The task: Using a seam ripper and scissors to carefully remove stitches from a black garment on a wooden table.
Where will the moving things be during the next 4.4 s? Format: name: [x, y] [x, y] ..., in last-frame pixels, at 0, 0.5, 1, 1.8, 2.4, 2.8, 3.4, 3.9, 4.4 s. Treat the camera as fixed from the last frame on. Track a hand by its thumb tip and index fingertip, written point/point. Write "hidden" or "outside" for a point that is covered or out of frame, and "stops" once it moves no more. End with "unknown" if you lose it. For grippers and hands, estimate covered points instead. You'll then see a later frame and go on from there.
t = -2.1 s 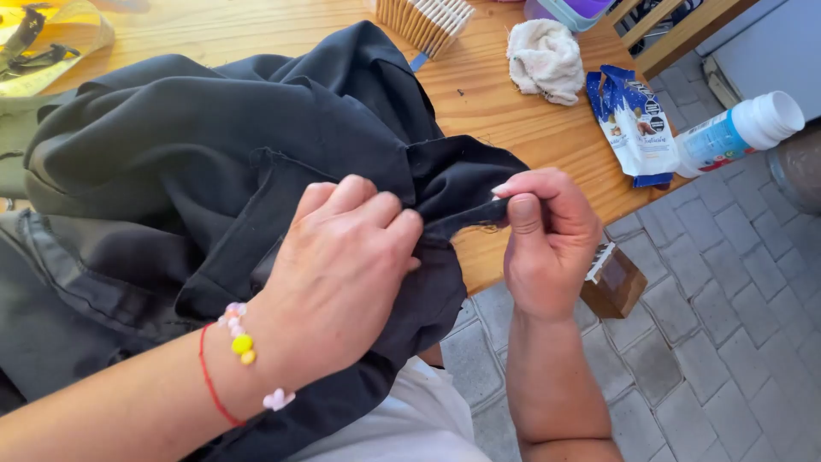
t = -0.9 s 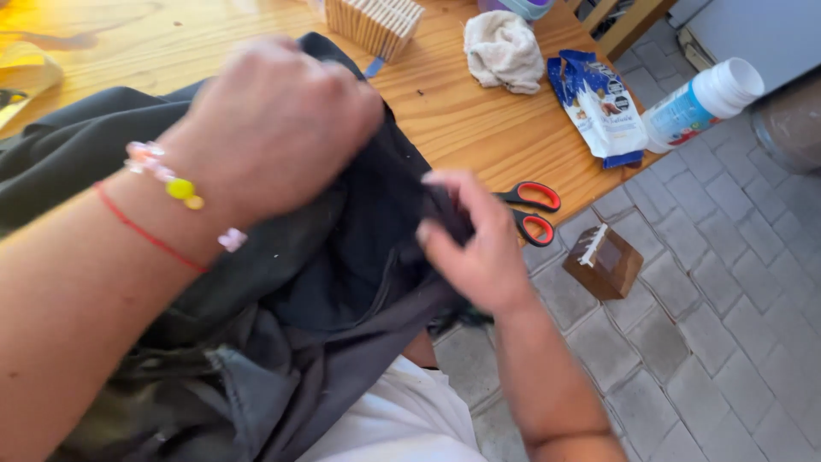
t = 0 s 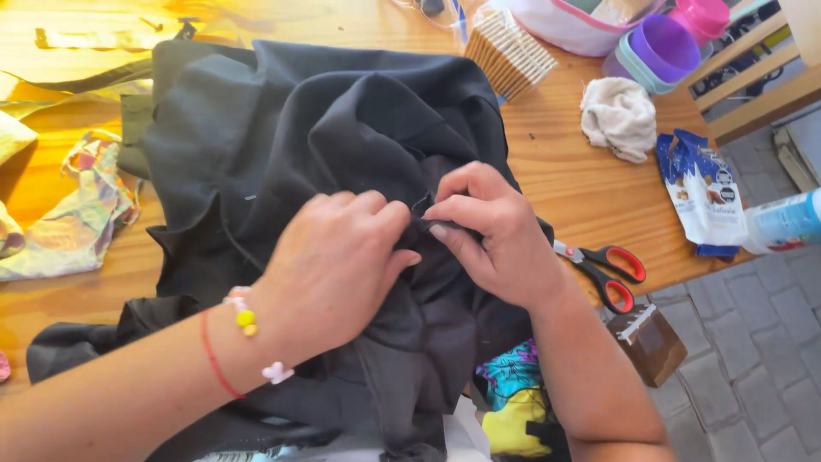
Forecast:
black garment: [340, 193] [312, 137] [206, 116] [265, 141] [284, 119] [272, 132] [306, 160] [285, 163] [267, 169]
scissors with red and black handles: [593, 266] [593, 266] [593, 266] [593, 266] [593, 266] [593, 266] [593, 266] [559, 216] [510, 145]
left hand: [409, 257]/[384, 247] [349, 191]/[333, 192] [225, 169]/[220, 162] [309, 184]/[309, 195] [302, 154]/[314, 166] [305, 166]/[312, 175] [335, 201]/[341, 199] [337, 210]/[339, 208] [327, 208]/[328, 202]
right hand: [436, 224]/[424, 219] [352, 166]/[356, 171] [227, 146]/[228, 140] [306, 147]/[323, 165] [330, 135]/[349, 164] [323, 145]/[342, 170] [522, 173]/[519, 161] [568, 199]/[548, 167] [368, 172]/[371, 177]

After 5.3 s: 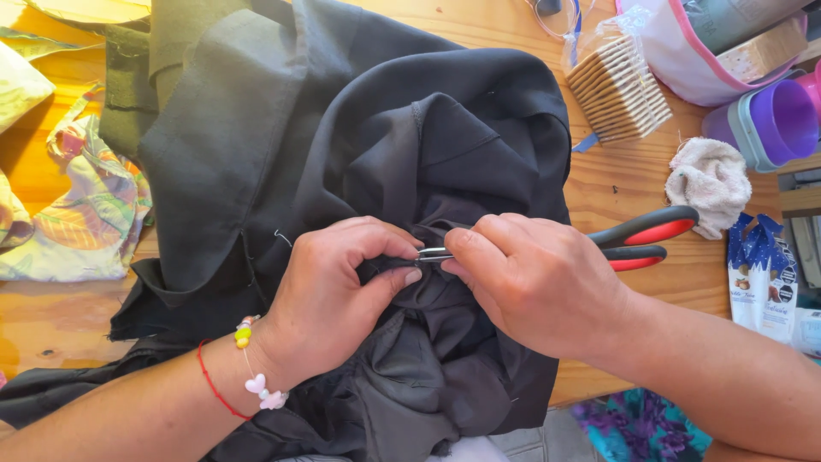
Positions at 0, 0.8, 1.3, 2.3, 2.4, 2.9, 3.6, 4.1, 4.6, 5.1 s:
black garment: [359, 205] [356, 193] [406, 261] [388, 217] [392, 219] [391, 203] [371, 181] stops
scissors with red and black handles: [593, 246] [504, 271] [575, 312] [625, 296] [565, 277] [572, 259] [669, 272] [610, 280] [611, 278] [607, 251]
left hand: [416, 271]/[415, 261] [425, 276]/[429, 271] [406, 251]/[380, 266] [444, 267]/[449, 264] [448, 268]/[457, 268] [463, 257]/[465, 268] [452, 242]/[446, 257] [456, 247]/[446, 259] [454, 247]/[445, 262] [452, 250]/[447, 266]
right hand: [448, 256]/[464, 251] [442, 279]/[420, 212] [503, 296]/[509, 302] [504, 289]/[500, 263] [494, 254]/[489, 232] [490, 240]/[483, 248] [548, 245]/[518, 194] [494, 250]/[492, 255] [491, 248]/[491, 251] [506, 244]/[499, 221]

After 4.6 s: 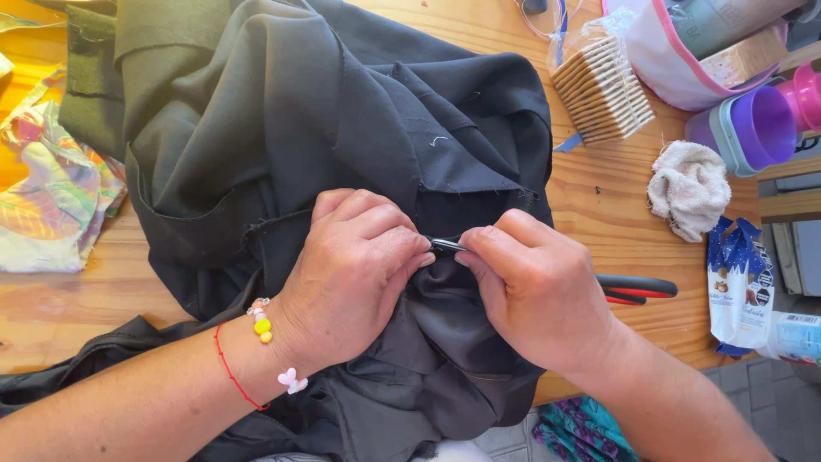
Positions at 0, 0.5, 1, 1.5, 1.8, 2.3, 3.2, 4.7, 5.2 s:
black garment: [340, 180] [344, 180] [346, 194] [351, 191] [343, 189] [348, 200] [346, 212] stops
scissors with red and black handles: [584, 277] [577, 248] [521, 250] [538, 262] [519, 246] [608, 269] [596, 287] [497, 249] [597, 278]
left hand: [429, 244]/[420, 259] [427, 247]/[421, 264] [403, 265]/[403, 299] [452, 250]/[439, 269] [437, 257]/[442, 265] [428, 247]/[430, 259] [433, 261]/[436, 266] [428, 257]/[441, 268] [425, 250]/[426, 255]
right hand: [467, 246]/[468, 249] [481, 242]/[475, 218] [488, 240]/[482, 254] [486, 244]/[479, 255] [477, 233]/[470, 242] [516, 251]/[484, 226] [477, 257]/[485, 266] [471, 242]/[461, 246] [489, 258]/[474, 252]

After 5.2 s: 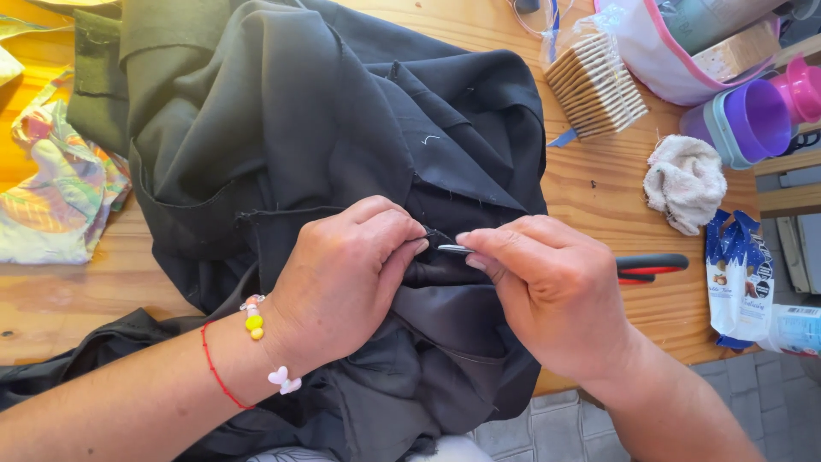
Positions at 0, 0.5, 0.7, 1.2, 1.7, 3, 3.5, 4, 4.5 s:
scissors with red and black handles: [584, 262] [577, 272] [576, 272] [587, 275] [512, 246] [594, 252] [577, 274] stops
left hand: [417, 239]/[419, 244] [419, 243]/[422, 245] [418, 243]/[422, 247] [408, 248]/[405, 270] [418, 248]/[420, 256] [415, 237]/[414, 248] [415, 244]/[418, 254] [407, 248]/[413, 258] [398, 251]/[410, 260]
right hand: [479, 245]/[465, 239] [467, 241]/[473, 254] [466, 240]/[472, 253] [459, 244]/[473, 253] [456, 245]/[461, 221] [517, 227]/[478, 182] [466, 245]/[469, 256] [462, 246]/[472, 258] [460, 248]/[473, 260]

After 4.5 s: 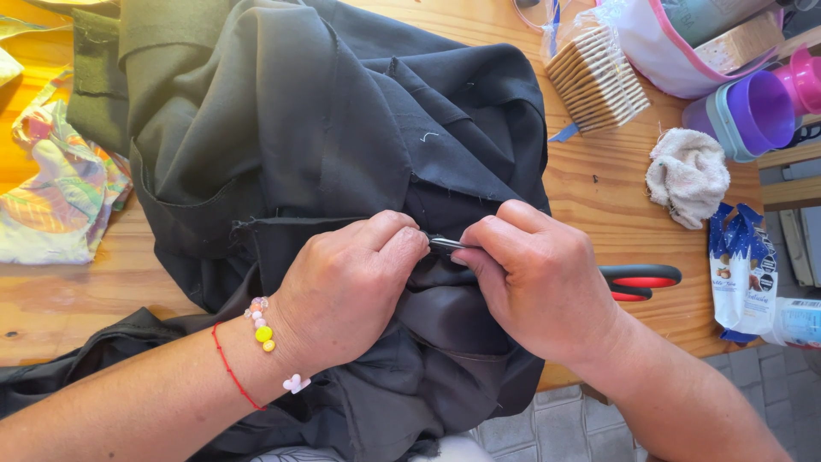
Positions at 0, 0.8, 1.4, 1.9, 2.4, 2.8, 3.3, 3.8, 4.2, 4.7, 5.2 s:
scissors with red and black handles: [580, 271] [591, 267] [521, 240] [510, 237] [522, 234] [584, 263] [582, 275] [591, 274] [505, 253] [505, 249] [568, 252]
left hand: [399, 247]/[411, 255] [400, 251]/[410, 260] [406, 245]/[410, 262] [409, 239]/[420, 235] [412, 236]/[424, 249] [412, 244]/[414, 249] [409, 248]/[416, 251] [413, 256]/[415, 258] [396, 248]/[401, 272] [426, 251]/[421, 246] [418, 241]/[418, 253]
right hand: [461, 243]/[474, 255] [459, 240]/[473, 255] [438, 247]/[441, 236] [464, 231]/[466, 240] [460, 228]/[461, 203] [472, 251]/[460, 245] [465, 247]/[470, 255] [457, 248]/[465, 248] [449, 253]/[453, 229] [461, 236]/[456, 241] [468, 231]/[483, 182]

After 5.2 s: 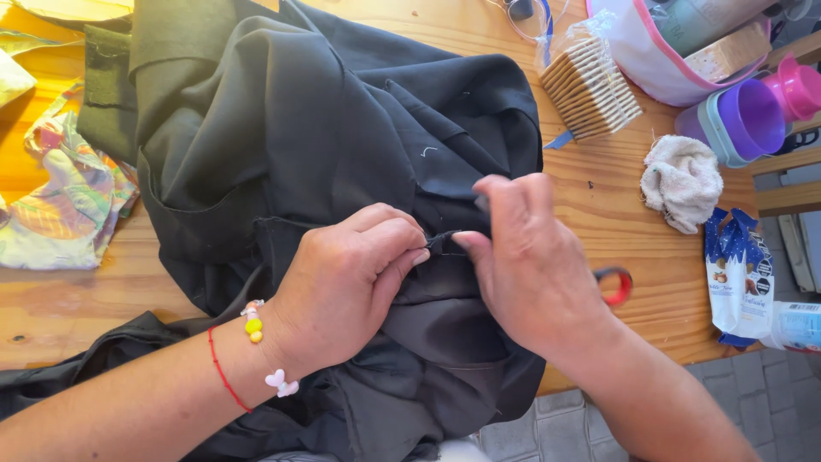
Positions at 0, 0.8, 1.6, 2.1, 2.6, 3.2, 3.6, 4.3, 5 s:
scissors with red and black handles: [564, 257] [580, 279] [585, 277] [581, 255] [499, 242] [501, 254] [559, 258] [577, 276] [577, 280]
left hand: [418, 247]/[419, 258] [409, 255]/[412, 266] [396, 264]/[402, 276] [396, 255]/[407, 270] [381, 250]/[384, 279] [416, 245]/[419, 251] [412, 247]/[409, 258] [414, 259]/[398, 271] [390, 263]/[392, 285]
right hand: [467, 237]/[482, 190] [467, 251]/[475, 266] [457, 254]/[479, 269] [464, 243]/[462, 220] [471, 231]/[461, 243] [458, 244]/[451, 256] [462, 243]/[468, 191] [463, 250]/[470, 264] [455, 253]/[469, 266]

